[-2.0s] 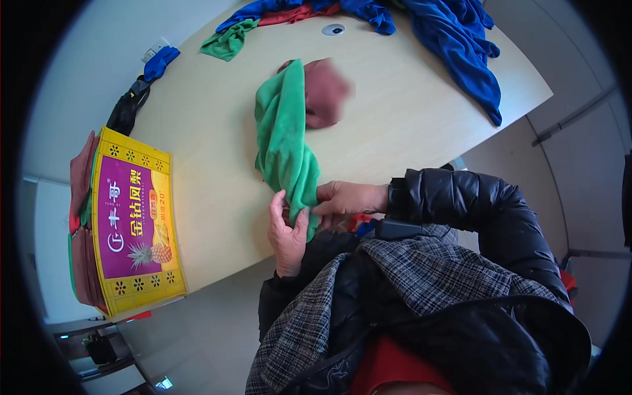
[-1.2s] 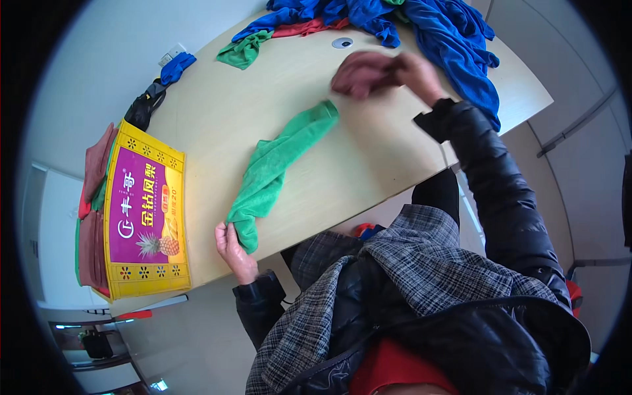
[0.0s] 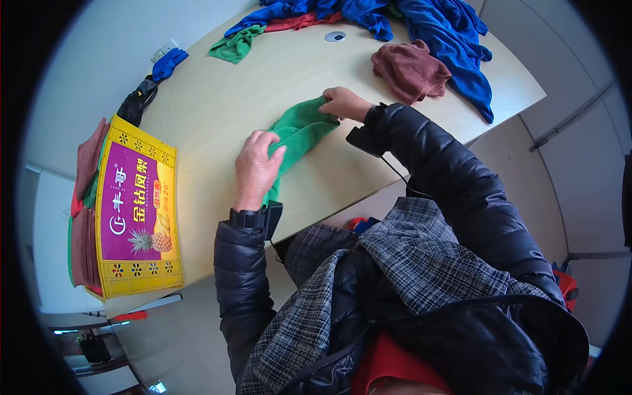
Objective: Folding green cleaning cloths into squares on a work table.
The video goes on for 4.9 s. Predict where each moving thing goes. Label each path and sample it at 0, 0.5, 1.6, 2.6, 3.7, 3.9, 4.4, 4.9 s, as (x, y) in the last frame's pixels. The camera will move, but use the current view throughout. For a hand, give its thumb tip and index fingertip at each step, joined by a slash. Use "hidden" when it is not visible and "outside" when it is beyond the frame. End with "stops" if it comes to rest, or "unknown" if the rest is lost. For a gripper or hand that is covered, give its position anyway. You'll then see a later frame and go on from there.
green cleaning cloth: (294, 135) (316, 148) (270, 148) (288, 168) (287, 167) (287, 168) (289, 174) (290, 178)
left hand: (281, 146)/(274, 140) (317, 176)/(314, 148) (201, 200)/(201, 187) (350, 179)/(344, 170) (344, 186)/(345, 180) (333, 197)/(331, 187) (257, 240)/(251, 234) (246, 245)/(244, 240)
right hand: (319, 111)/(322, 108) (333, 74)/(326, 71) (356, 109)/(349, 108) (353, 180)/(341, 161) (350, 174)/(340, 163) (362, 168)/(352, 164) (375, 159)/(367, 160) (375, 160)/(368, 161)

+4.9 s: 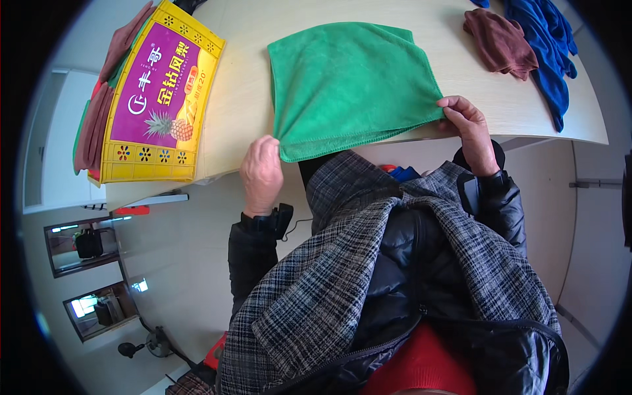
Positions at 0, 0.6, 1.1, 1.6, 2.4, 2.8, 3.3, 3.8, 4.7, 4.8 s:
green cleaning cloth: (350, 89) (338, 91) (338, 79) (320, 30) outside (368, 70) (362, 79) stops
left hand: (275, 148)/(275, 142) (291, 165)/(285, 159) (291, 154)/(288, 150) (170, 56)/(166, 49) (229, 35)/(228, 30) (285, 141)/(284, 136) (289, 144)/(287, 136) (288, 140)/(287, 137) (317, 59)/(306, 41) (316, 59)/(304, 40)
right hand: (446, 106)/(438, 104) (442, 119)/(433, 99) (452, 97)/(444, 85) outside outside (456, 117)/(450, 109) (444, 116)/(442, 106) (405, 114)/(406, 83) (375, 125)/(373, 93) (383, 127)/(381, 95)

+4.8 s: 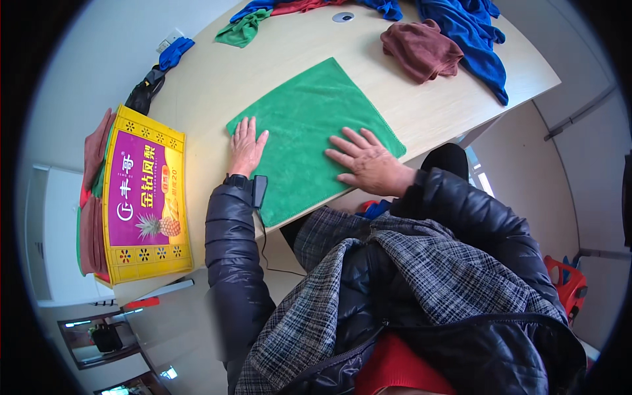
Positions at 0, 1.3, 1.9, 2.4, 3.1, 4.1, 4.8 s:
left hand: (266, 132)/(251, 117) (270, 130)/(251, 120) (282, 188)/(262, 171) (282, 166)/(263, 148) (272, 145)/(253, 131) (258, 119)/(242, 108) (363, 304)/(374, 290)
right hand: (339, 178)/(328, 150) (334, 100)/(340, 75) (367, 140)/(370, 109) (321, 133)/(322, 102) (319, 112)/(321, 85) (306, 86)/(307, 66) (349, 151)/(345, 127)

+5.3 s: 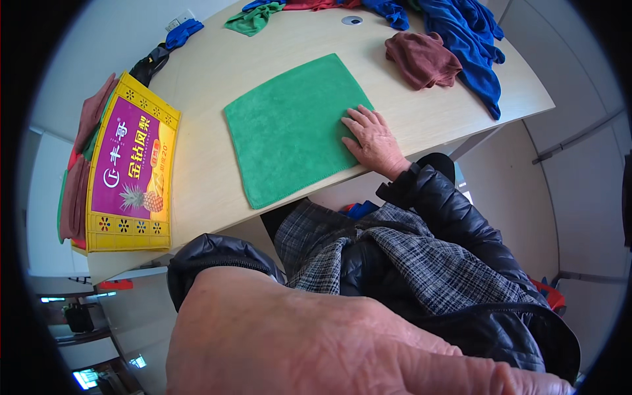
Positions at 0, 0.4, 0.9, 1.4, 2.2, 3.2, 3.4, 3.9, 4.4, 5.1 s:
left hand: (313, 323)/(324, 308) (339, 295)/(346, 281) (323, 216)/(325, 214) (175, 243)/(140, 167) (114, 229)/(84, 176) (158, 168)/(136, 116) (163, 135)/(151, 81) (296, 176)/(284, 153) (277, 183)/(264, 159) (276, 168)/(263, 146)

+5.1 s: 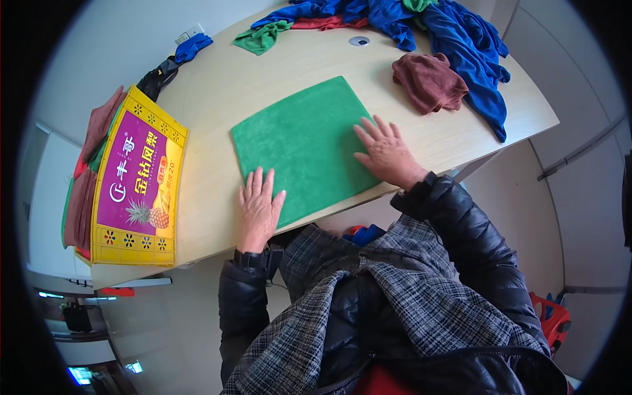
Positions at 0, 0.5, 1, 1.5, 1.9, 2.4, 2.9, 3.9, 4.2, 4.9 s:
green cleaning cloth: (308, 151) (308, 151) (308, 151) (308, 151) (308, 151) (308, 151) (313, 160) (312, 150) (311, 152) (319, 165)
left hand: (282, 194)/(270, 171) (282, 187)/(269, 164) (284, 144)/(272, 123) unknown
right hand: (357, 157)/(358, 126) (329, 150)/(329, 121) (301, 134)/(302, 110) (297, 111)/(299, 90) (305, 106)/(306, 87) (353, 120)/(356, 96) (389, 197)/(374, 168) (359, 114)/(364, 110) (375, 135)/(381, 116) (396, 154)/(394, 132)

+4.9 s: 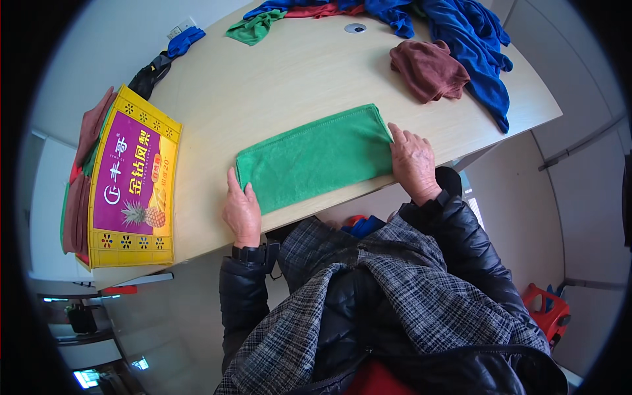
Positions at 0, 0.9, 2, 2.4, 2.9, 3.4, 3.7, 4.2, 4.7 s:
left hand: (247, 188)/(231, 170) (265, 189)/(253, 172) (251, 170)/(243, 154) (254, 184)/(242, 169) (287, 187)/(277, 166) (278, 189)/(268, 169) (329, 203)/(329, 180) (266, 212)/(261, 194) (285, 172)/(270, 150)
right hand: (394, 145)/(392, 123) (391, 155)/(388, 129) (340, 141)/(349, 114) (345, 142)/(349, 115) (328, 169)/(328, 140) (386, 143)/(389, 117) (336, 180)/(330, 153) (385, 152)/(385, 127) (331, 153)/(331, 124)

